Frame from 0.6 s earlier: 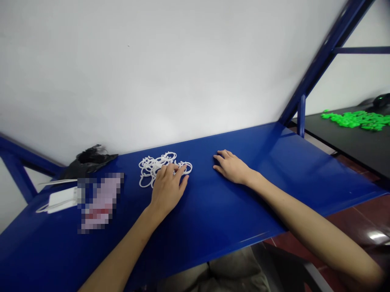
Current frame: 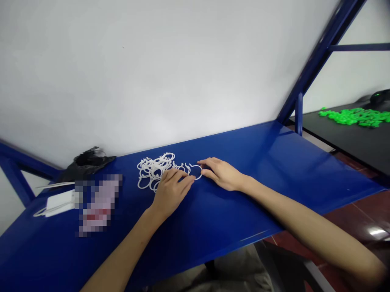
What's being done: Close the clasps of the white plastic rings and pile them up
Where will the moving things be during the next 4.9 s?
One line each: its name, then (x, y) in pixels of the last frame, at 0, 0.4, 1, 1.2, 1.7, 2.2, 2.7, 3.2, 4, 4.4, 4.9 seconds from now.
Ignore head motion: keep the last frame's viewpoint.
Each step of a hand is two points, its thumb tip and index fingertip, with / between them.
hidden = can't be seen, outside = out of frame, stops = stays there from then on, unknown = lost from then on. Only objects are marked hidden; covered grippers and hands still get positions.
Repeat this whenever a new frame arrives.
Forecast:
white plastic ring: (196, 172) (196, 177) (194, 179) (195, 181) (196, 187) (215, 164) (225, 157) stops
white plastic ring: hidden (185, 170) (185, 170) (185, 170) (185, 170) (185, 170) (192, 172) (195, 175) (197, 191) (204, 172) (222, 152)
left hand: (191, 181)/(194, 179) (191, 180)/(191, 178) (190, 179)/(191, 178) (191, 180)/(192, 179) (192, 186)/(193, 192) (188, 177)/(187, 171) (190, 181)/(193, 179) (190, 180)/(191, 175) (190, 185)/(192, 193) (187, 175)/(186, 174) (168, 167)/(169, 166)
right hand: (201, 172)/(198, 164) (199, 178)/(198, 179) (198, 180)/(196, 177) (198, 180)/(198, 180) (199, 185)/(201, 190) (218, 160)/(213, 160) (205, 167)/(204, 166) (201, 175)/(200, 175) (197, 187)/(199, 191) (203, 167)/(201, 167) (226, 145)/(225, 147)

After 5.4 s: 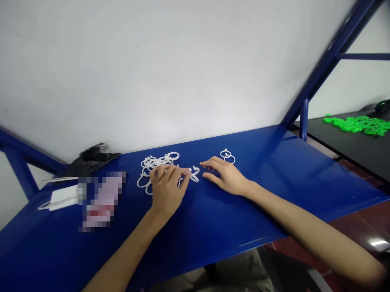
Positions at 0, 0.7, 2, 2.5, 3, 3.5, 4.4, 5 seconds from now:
white plastic ring: (194, 172) (200, 179) (200, 174) (207, 167) (199, 183) (198, 185) (232, 154) (234, 154)
white plastic ring: (193, 178) (198, 185) (200, 180) stops
left hand: (188, 172)/(186, 173) (194, 180)/(195, 181) (202, 184)/(200, 189) (200, 185)/(197, 176) (194, 181)/(195, 186) (192, 183)/(195, 191) (200, 185)/(194, 176) (201, 183)/(196, 176)
right hand: (205, 174)/(200, 165) (206, 175)/(201, 173) (205, 173)/(207, 174) (209, 164)/(209, 163) (203, 183)/(205, 186) (202, 184)/(202, 189) (233, 148)/(233, 148) (203, 176)/(201, 176)

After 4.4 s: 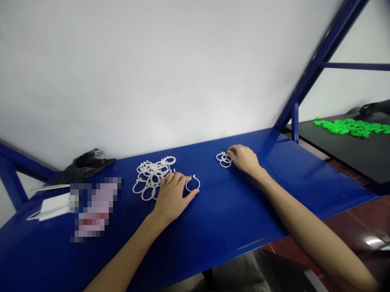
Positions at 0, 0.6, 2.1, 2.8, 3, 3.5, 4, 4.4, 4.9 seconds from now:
white plastic ring: (193, 184) (195, 183) (199, 198) (226, 148) (225, 154) stops
white plastic ring: (172, 176) (172, 176) (172, 176) (173, 175) (180, 177) (191, 181) (193, 180) (200, 190) (198, 196)
left hand: (197, 189)/(191, 180) (198, 187)/(193, 180) (194, 187)/(193, 196) (177, 179)/(178, 177) (184, 183)/(184, 181) (189, 187)/(190, 187) (195, 188)/(193, 191) (191, 182)/(190, 178) (192, 185)/(194, 189)
right hand: (229, 151)/(229, 152) (199, 180)/(197, 180) (199, 193)/(200, 197) (228, 147)/(228, 146) (228, 150)/(227, 151) (225, 147)/(223, 148) (196, 186)/(198, 189) (200, 184)/(200, 185) (201, 190)/(200, 192)

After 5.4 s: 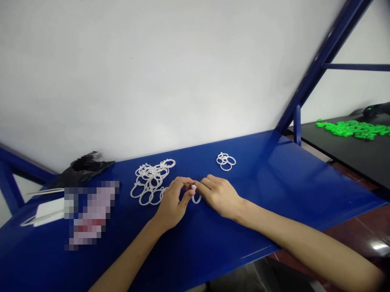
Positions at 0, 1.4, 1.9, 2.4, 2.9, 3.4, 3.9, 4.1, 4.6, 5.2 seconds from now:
white plastic ring: (196, 195) (223, 148) (225, 153) stops
white plastic ring: hidden hidden hidden (181, 194) (194, 188) (196, 181) (198, 184) (201, 186) (201, 191) (200, 203)
white plastic ring: hidden hidden hidden (174, 203) (189, 194) (190, 185) stops
left hand: (195, 188)/(195, 183) (170, 185)/(178, 180) (171, 188)/(177, 185) (178, 186)/(183, 181) (190, 187)/(191, 182) (188, 189)/(189, 188) (192, 190)/(188, 191) (191, 189)/(189, 193) (192, 190)/(194, 182) (187, 190)/(193, 197)
right hand: (200, 189)/(197, 187) (228, 148)/(227, 148) (232, 152)/(230, 152) (229, 148)/(226, 147) (199, 187)/(197, 186) (201, 182)/(199, 181) (201, 182)/(198, 181) (202, 182)/(198, 181) (201, 184)/(197, 183) (198, 197)/(195, 198)

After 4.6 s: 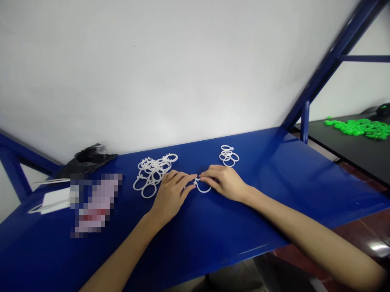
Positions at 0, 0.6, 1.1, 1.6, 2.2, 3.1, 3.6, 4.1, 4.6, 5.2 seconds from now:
white plastic ring: (204, 186) (202, 197) (235, 145) (235, 150) stops
white plastic ring: (191, 182) (191, 182) (186, 182) (184, 184) (189, 182) (196, 185) (198, 188) (199, 191) (214, 162) (225, 152)
left hand: (194, 185)/(196, 178) (189, 185)/(194, 192) (181, 185)/(194, 180) (173, 184)/(190, 180) (179, 183)/(189, 179) (191, 182)/(192, 183) (192, 185)/(195, 190) (194, 188)/(196, 194) (187, 176)/(187, 170) (168, 172)/(170, 166)
right hand: (202, 179)/(199, 178) (200, 192)/(196, 193) (232, 147)/(230, 147) (233, 150)/(233, 151) (237, 145)/(236, 142) (200, 184)/(197, 185) (200, 186)/(202, 191) (201, 189)/(202, 194) (216, 159)/(208, 157) (231, 144)/(229, 147)

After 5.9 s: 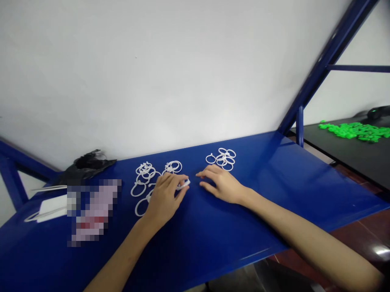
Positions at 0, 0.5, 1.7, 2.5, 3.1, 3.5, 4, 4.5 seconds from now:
white plastic ring: (183, 185) (193, 190) (199, 199) (226, 152) (227, 156) stops
white plastic ring: (183, 183) (192, 187) (192, 189) (192, 188) (193, 187) (200, 189) (201, 199) (202, 179)
left hand: (186, 185)/(187, 180) (191, 195)/(193, 181) (189, 189)/(196, 185) (194, 193)/(190, 180) (195, 192)/(191, 179) (199, 196)/(196, 179) (193, 189)/(195, 194) (187, 182)/(184, 170)
right hand: (202, 183)/(196, 177) (200, 192)/(198, 192) (199, 194)/(200, 198) (230, 149)/(227, 148) (226, 149)/(223, 148) (200, 184)/(197, 186) (199, 194)/(195, 195) (204, 176)/(198, 174)

